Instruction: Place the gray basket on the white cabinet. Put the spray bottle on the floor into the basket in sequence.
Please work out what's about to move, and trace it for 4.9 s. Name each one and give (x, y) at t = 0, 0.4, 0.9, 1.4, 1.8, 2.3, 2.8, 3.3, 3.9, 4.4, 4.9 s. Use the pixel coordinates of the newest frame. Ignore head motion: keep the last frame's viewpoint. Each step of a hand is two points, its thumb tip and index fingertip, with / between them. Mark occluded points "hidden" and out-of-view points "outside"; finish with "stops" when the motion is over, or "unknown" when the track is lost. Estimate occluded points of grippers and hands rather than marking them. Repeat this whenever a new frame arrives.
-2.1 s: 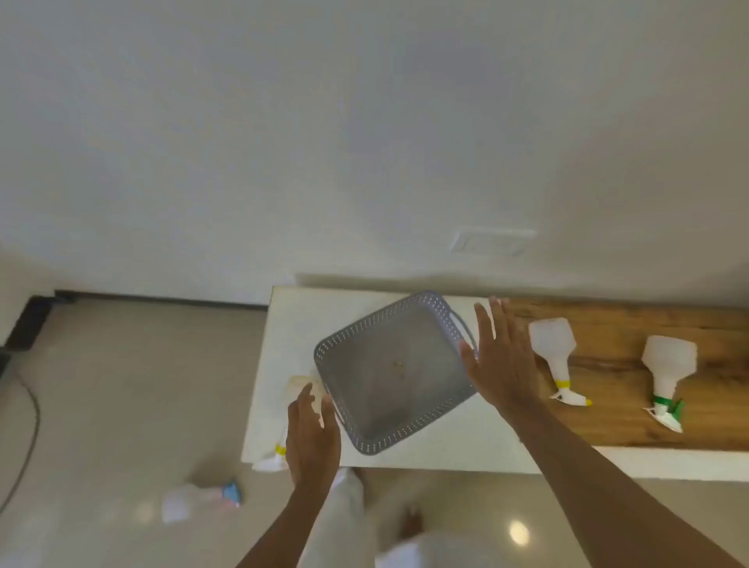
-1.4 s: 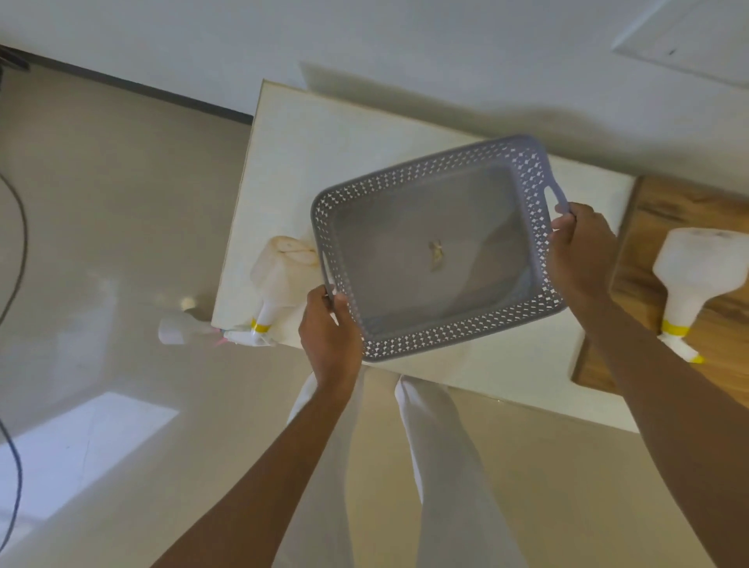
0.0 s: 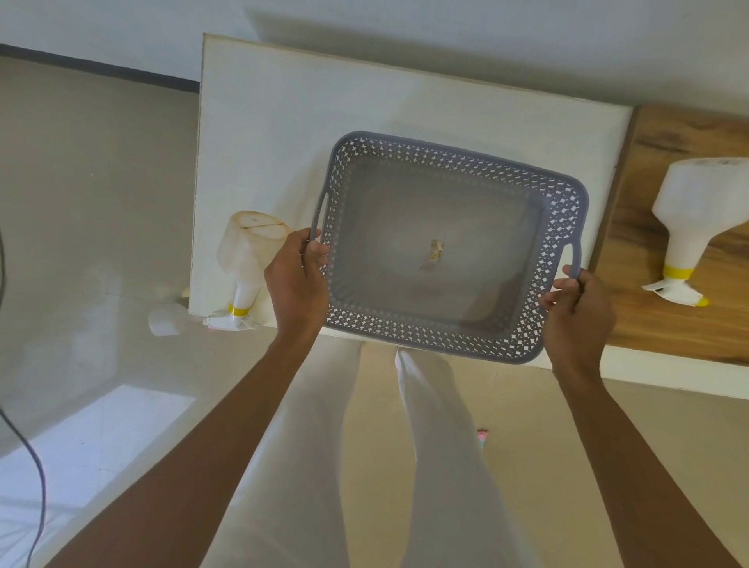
gray plastic basket: (445, 247) (464, 253) stops
spray bottle with yellow collar and white nozzle: (246, 263) (246, 263) (246, 224) (273, 252) (367, 208) (369, 178) (365, 177) (381, 178) stops
spray bottle with yellow collar and yellow nozzle: (696, 223) (696, 223) (696, 223) (696, 223) (696, 223) (696, 223) (696, 223) (696, 223) (690, 213) (732, 191) (590, 185)
left hand: (308, 243)/(321, 233) (270, 276)/(230, 242) (269, 224)/(211, 140) (291, 314)/(178, 250) (373, 276)/(316, 205) (369, 209)/(343, 167) (361, 208)/(342, 167) (552, 338)/(582, 298) (674, 230)/outside (706, 226)/(740, 125) (600, 246)/(543, 157)
right hand: (577, 276)/(564, 268) (590, 289)/(604, 280) (488, 302)/(501, 277) (316, 134)/(321, 132) (354, 187)/(377, 165) (367, 181)/(388, 162) (360, 191)/(390, 161) (647, 290)/(671, 273) (729, 316)/outside (732, 286)/outside (666, 182)/(696, 160)

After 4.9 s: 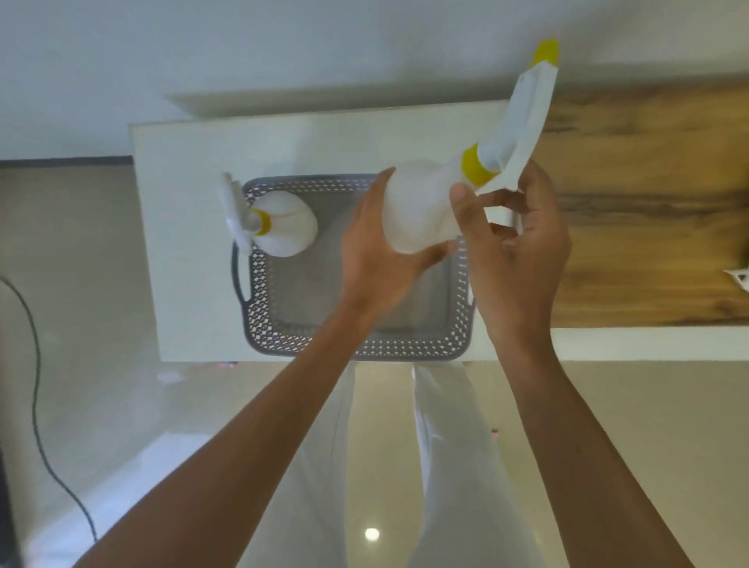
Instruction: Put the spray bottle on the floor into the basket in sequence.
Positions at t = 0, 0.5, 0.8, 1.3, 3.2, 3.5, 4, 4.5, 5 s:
spray bottle with yellow collar and yellow nozzle: (442, 190) (385, 219) (378, 225) (375, 227) (364, 229) stops
spray bottle with green collar and trigger: (738, 279) hidden hidden hidden outside outside (697, 269) (494, 280) (427, 259)
left hand: (460, 243)/(396, 173) (375, 258)/(333, 201) (356, 253)/(333, 211) (353, 252)/(331, 209) outside outside (639, 306)/(623, 227) (465, 318)/(441, 237) (426, 286)/(405, 236)
right hand: (464, 182)/(501, 155) (358, 224)/(385, 208) (344, 234)/(368, 213) (343, 237)/(368, 217) outside outside (721, 315)/(740, 298) (511, 271)/(540, 245) (432, 262)/(467, 241)

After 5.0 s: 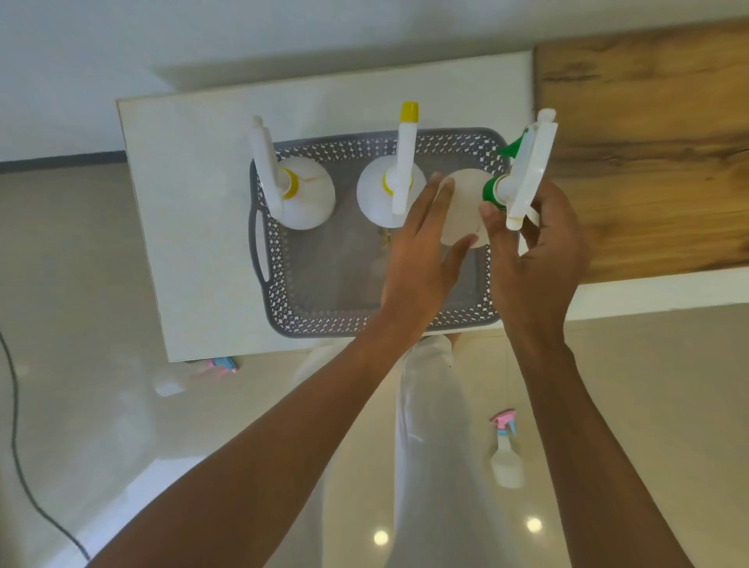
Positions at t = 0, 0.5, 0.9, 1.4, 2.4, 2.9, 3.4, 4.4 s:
spray bottle with green collar and trigger: (477, 201) (470, 179) (466, 185) (468, 185) (465, 194) stops
spray bottle with pink head: (506, 454) (506, 454) (506, 454) (506, 454) (506, 454) (506, 454) (500, 439) (506, 524)
left hand: (467, 240)/(441, 188) (463, 216)/(443, 169) (459, 219)/(444, 175) (460, 221)/(442, 173) (511, 514)/(536, 494) (503, 481)/(508, 452) (494, 444)/(495, 419) outside/(491, 503)
right hand: (488, 201)/(520, 178) (480, 181)/(502, 151) (476, 191)/(498, 159) (473, 202)/(504, 168) (506, 543)/(541, 536) (498, 472)/(519, 458) (504, 448)/(510, 437) (517, 542)/(537, 508)

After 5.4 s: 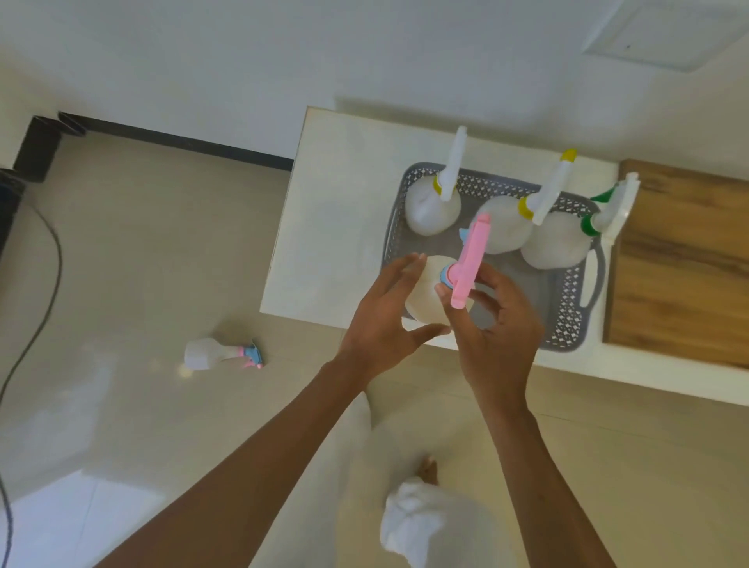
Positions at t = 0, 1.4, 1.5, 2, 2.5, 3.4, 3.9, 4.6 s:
spray bottle with pink head: (442, 283) (422, 267) stops
spray bottle with blue head: (217, 353) (217, 353) (217, 353) (217, 353) (217, 353) (214, 354) (211, 369) (160, 379)
left hand: (444, 330)/(421, 259) (417, 293)/(403, 247) (414, 294)/(400, 247) (289, 356)/(271, 329) (168, 432)/(156, 405) (202, 364)/(202, 327) (211, 388)/(196, 358) (184, 405)/(138, 386)
right hand: (445, 288)/(465, 264) (416, 262)/(435, 252) (411, 268)/(434, 250) (383, 349)/(409, 316) (212, 398)/(205, 356) (228, 360)/(224, 327) (229, 364)/(224, 340) (148, 355)/(170, 361)

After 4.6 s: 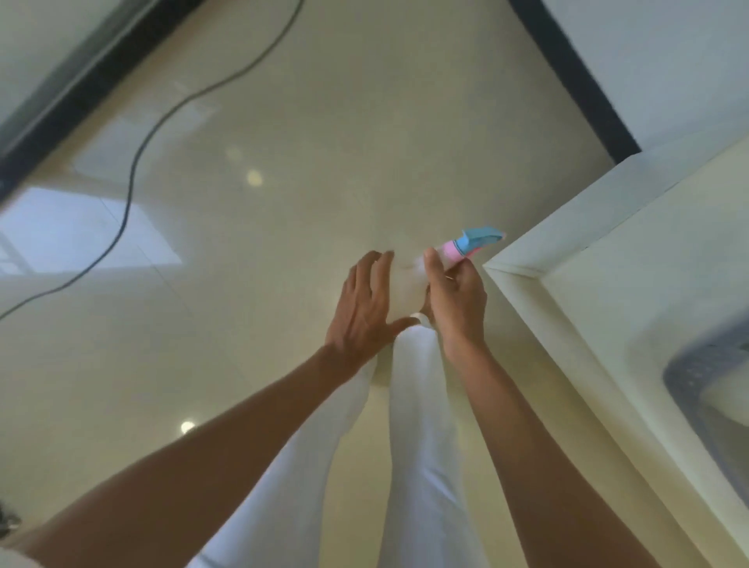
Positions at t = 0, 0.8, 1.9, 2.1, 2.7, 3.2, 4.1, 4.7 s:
spray bottle with blue head: (419, 276) outside outside stops
left hand: (421, 317)/(382, 259) outside outside outside (605, 490)/(609, 470) outside/(259, 548) (169, 546)/(142, 528) (184, 484)/(169, 458)
right hand: (433, 249)/(432, 263) outside outside outside outside (381, 492)/(372, 460) (179, 538)/(162, 524) (208, 445)/(195, 438)

